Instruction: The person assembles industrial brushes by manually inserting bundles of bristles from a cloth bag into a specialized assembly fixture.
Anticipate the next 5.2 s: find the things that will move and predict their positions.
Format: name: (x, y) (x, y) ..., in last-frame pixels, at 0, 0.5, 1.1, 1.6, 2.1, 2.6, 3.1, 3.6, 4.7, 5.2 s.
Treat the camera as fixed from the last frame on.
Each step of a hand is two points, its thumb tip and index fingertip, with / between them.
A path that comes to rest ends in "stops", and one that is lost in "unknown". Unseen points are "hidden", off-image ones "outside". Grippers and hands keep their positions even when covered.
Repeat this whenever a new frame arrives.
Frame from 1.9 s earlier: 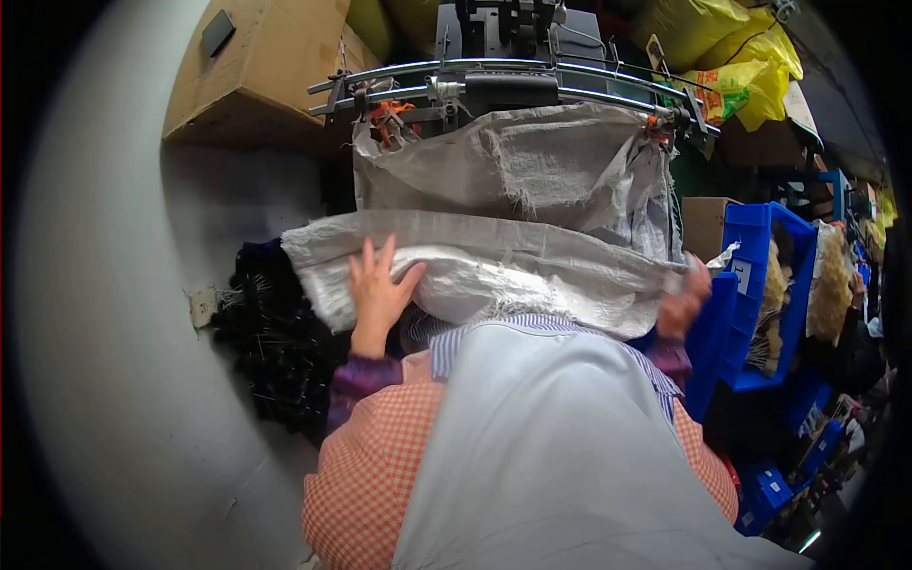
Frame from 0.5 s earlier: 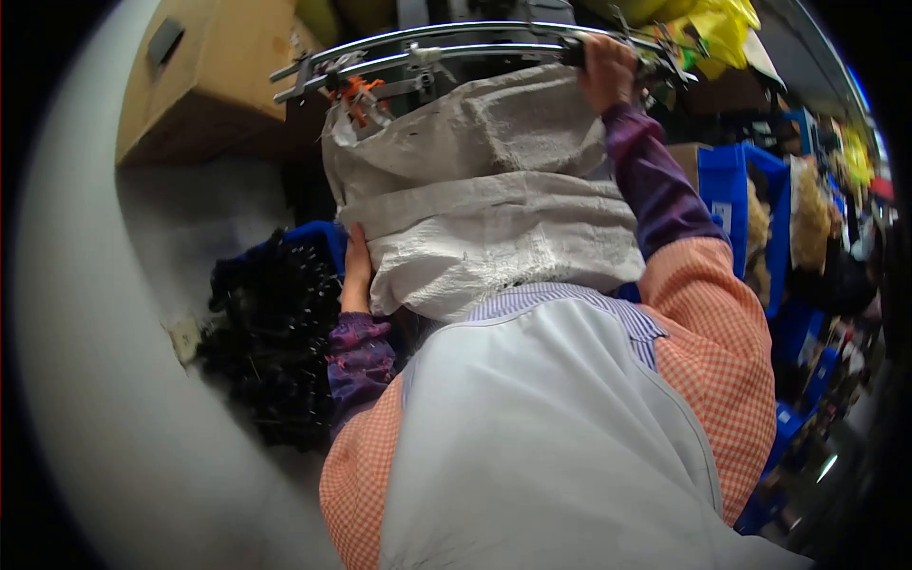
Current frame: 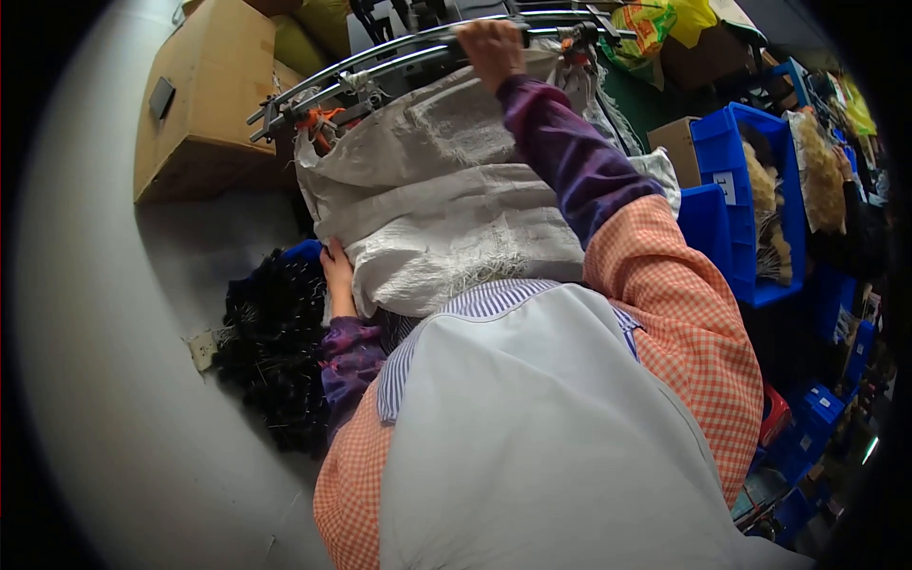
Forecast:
white woven sack: (463, 192) (428, 196) (453, 189) (450, 188) (467, 177) (470, 178) (460, 174) (461, 171) (490, 145) (498, 140)
black sliding handle of the fixture: (489, 40) (431, 50) (438, 58) (440, 51) (487, 20) (519, 24) (517, 26) (517, 26) (517, 26) (488, 34)
left hand: (333, 237)/(328, 244) (352, 222)/(328, 202) (356, 220)/(339, 202) (353, 222)/(338, 205) (350, 224)/(334, 207) (356, 217)/(342, 200) (353, 221)/(339, 203) (355, 220)/(340, 202) (433, 145)/(421, 107) (483, 33)/(487, 20)
right hand: (478, 43)/(465, 31) (404, 52)/(400, 45) (417, 50)/(414, 45) (424, 47)/(421, 43) (498, 3)/outside (491, 3)/outside outside (473, 3)/outside (636, 84)/(636, 71) (621, 131)/(621, 121)

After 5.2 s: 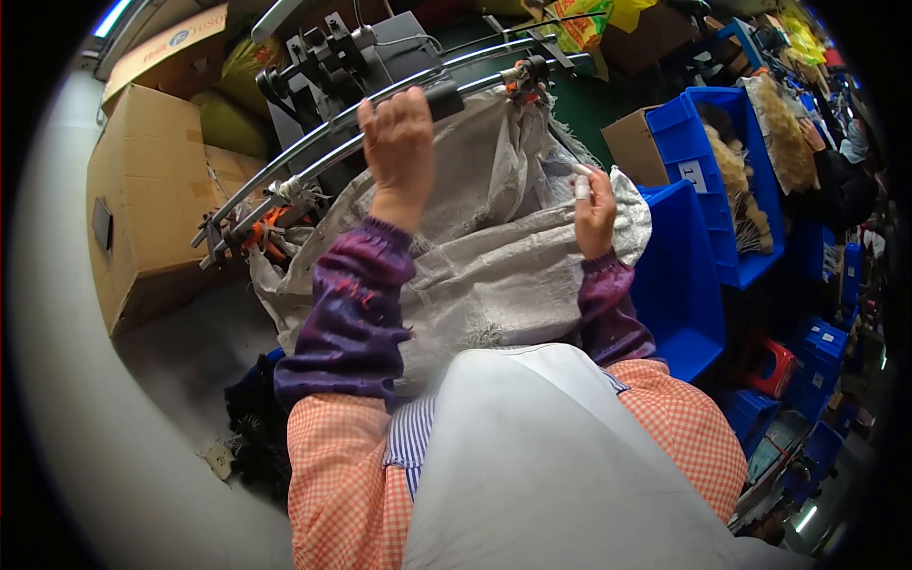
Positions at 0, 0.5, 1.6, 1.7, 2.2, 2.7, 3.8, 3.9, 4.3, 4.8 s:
white woven sack: (456, 249) (447, 248) (446, 245) (447, 242) (451, 246) (470, 237) (490, 234) (476, 238) (480, 251) (480, 251)
black sliding handle of the fixture: (418, 114) hidden (364, 141) (359, 146) (443, 101) (411, 113) (411, 121) (419, 115) (468, 84) (457, 95)
right hand: (580, 182)/(578, 170) (573, 174)/(565, 161) (589, 193)/(576, 187) (594, 197)/(581, 190) (577, 209)/(568, 205) (585, 200)/(579, 200) (549, 225)/(554, 229) (536, 225)/(543, 225) (517, 95)/(525, 94) (461, 131)/(444, 114)

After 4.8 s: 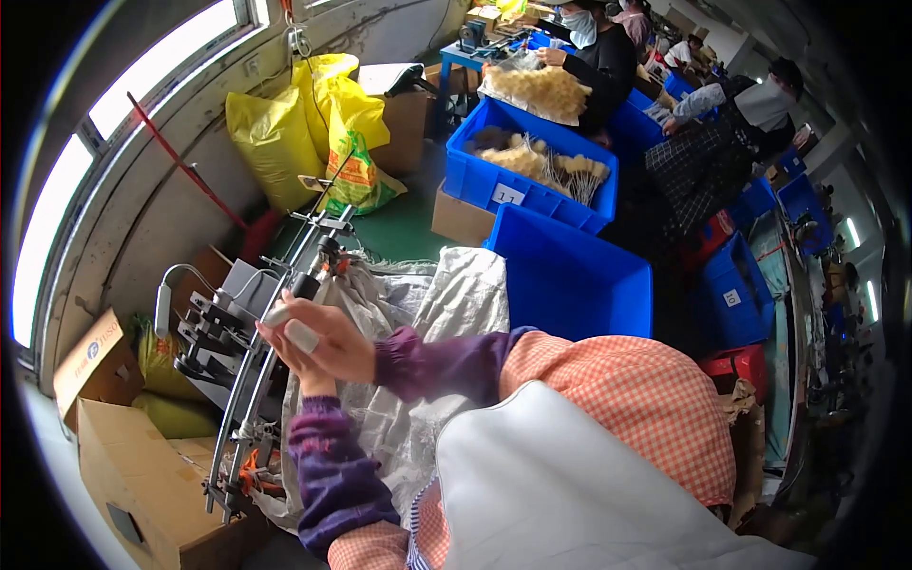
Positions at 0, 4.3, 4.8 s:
white woven sack: (399, 328) (384, 395) (383, 382)
right hand: (290, 334)/(277, 331) (422, 346)/(423, 341) (424, 349)/(421, 341)

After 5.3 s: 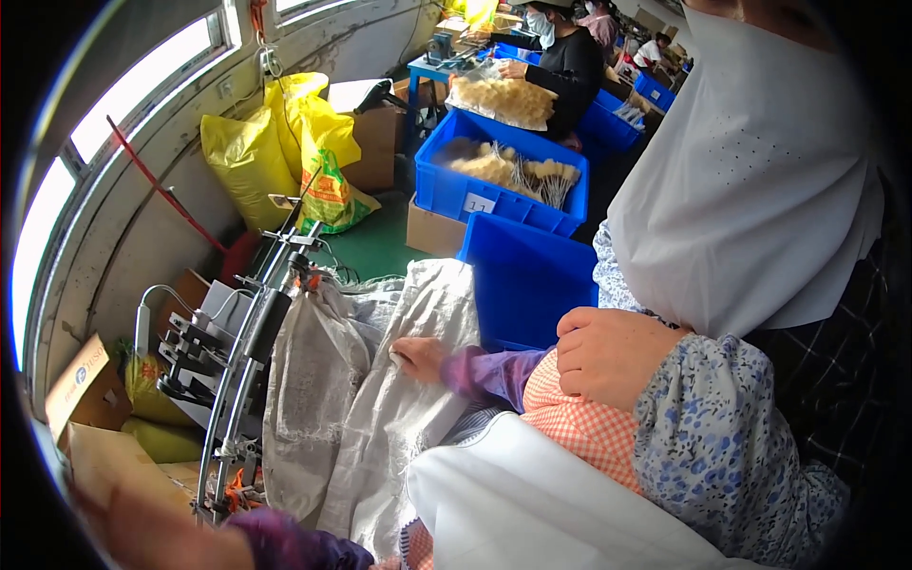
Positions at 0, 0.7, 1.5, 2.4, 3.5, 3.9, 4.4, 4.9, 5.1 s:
white woven sack: (363, 392) (378, 395) (380, 418) (381, 405) (316, 446) (343, 485) (332, 467) (339, 433) (333, 428)
black sliding handle of the fixture: (268, 326) (276, 322) (263, 348) (276, 313) (276, 335) stops
left hand: (179, 568)/(110, 493) (288, 308)/(273, 292) (277, 334)/(259, 316) (287, 306)/(275, 297) (345, 368)/(317, 358) outside outside outside outside
right hand: (402, 358)/(397, 351) (402, 352)/(401, 346) (402, 351)/(400, 346) (403, 350)/(404, 345) (401, 326)/(398, 316) (320, 403)/(314, 402) (354, 521)/(347, 526) (360, 482)/(349, 489) (362, 482)/(351, 490)

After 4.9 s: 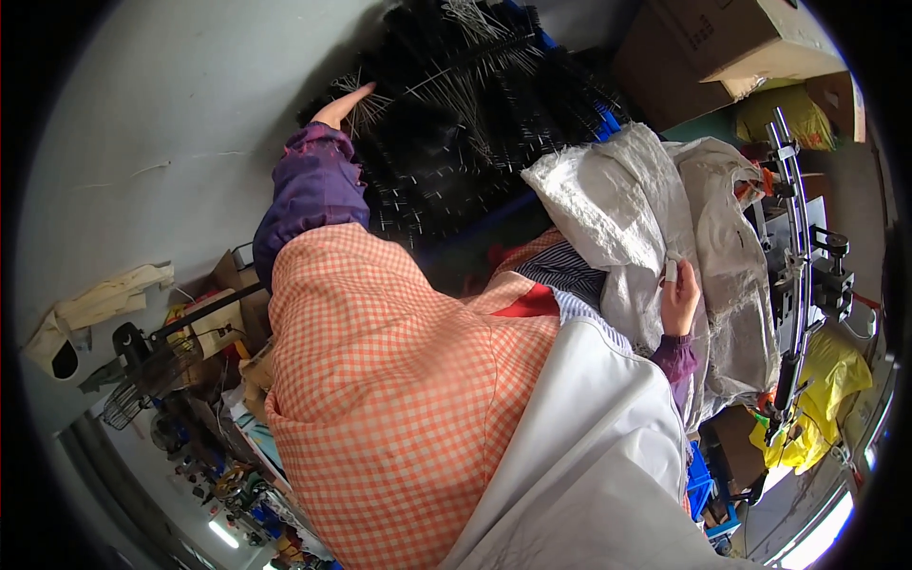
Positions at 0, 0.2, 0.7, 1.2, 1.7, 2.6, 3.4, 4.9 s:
white woven sack: (670, 242) (673, 236) (675, 238) (670, 255) (670, 255) (670, 255) (670, 255) (664, 292)
bundle of black wire-stemmed brushes: (396, 140) (397, 149) (389, 151) (390, 150) (408, 143) hidden (691, 220) (652, 143)
left hand: (360, 111)/(367, 91) (359, 126)/(368, 115) (336, 102)/(347, 104) (334, 86)/(351, 89) (337, 123)/(347, 84) (485, 86)/(496, 74) (656, 213)/(653, 200) (607, 244)/(616, 223)
right hand: (671, 277)/(674, 258) (669, 278)/(671, 258) (669, 278)/(667, 261) (681, 241)/(681, 218) (459, 120)/(439, 92) (428, 77)/(430, 69) (678, 237)/(670, 220) (642, 313)/(634, 294)

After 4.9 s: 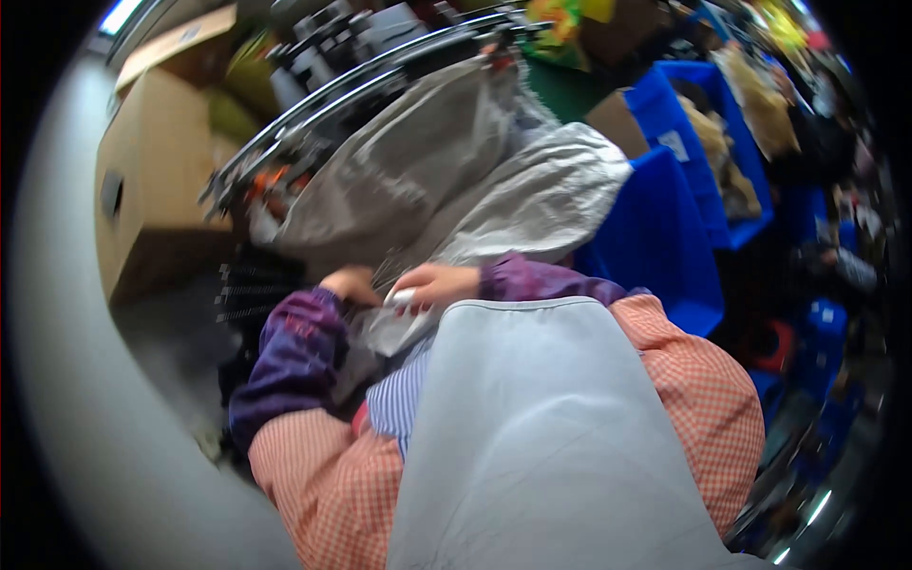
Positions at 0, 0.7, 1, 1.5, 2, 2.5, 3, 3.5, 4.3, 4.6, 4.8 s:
white woven sack: (449, 199) (447, 201) (433, 218) (404, 243) (441, 222) (385, 254) (343, 290) stops
bundle of black wire-stemmed brushes: (278, 292) (271, 263) (272, 262) (268, 280) (286, 290) (305, 280) (304, 271) (314, 266) stops
bundle of black wire-stemmed brushes: hidden (250, 393) (250, 393) (250, 393) (250, 393) (250, 393) (270, 379) (278, 374) (224, 475) (259, 503) outside
left hand: (379, 306)/(367, 290) (363, 282)/(345, 253) (362, 274)/(353, 252) (347, 270)/(347, 260) (451, 279)/(445, 262) (427, 317)/(420, 310) (254, 423)/(235, 406) (257, 423)/(244, 402) (261, 514)/(252, 516) (298, 540)/(296, 543) (315, 566)/(312, 560)
right hand: (399, 302)/(389, 307) (440, 248)/(421, 236) (357, 181)/(339, 177) (405, 175)/(379, 158) (487, 247)/(470, 223) (402, 251)/(365, 229) (375, 257)/(356, 231) (388, 250)/(363, 220) (385, 247)/(357, 222) stops

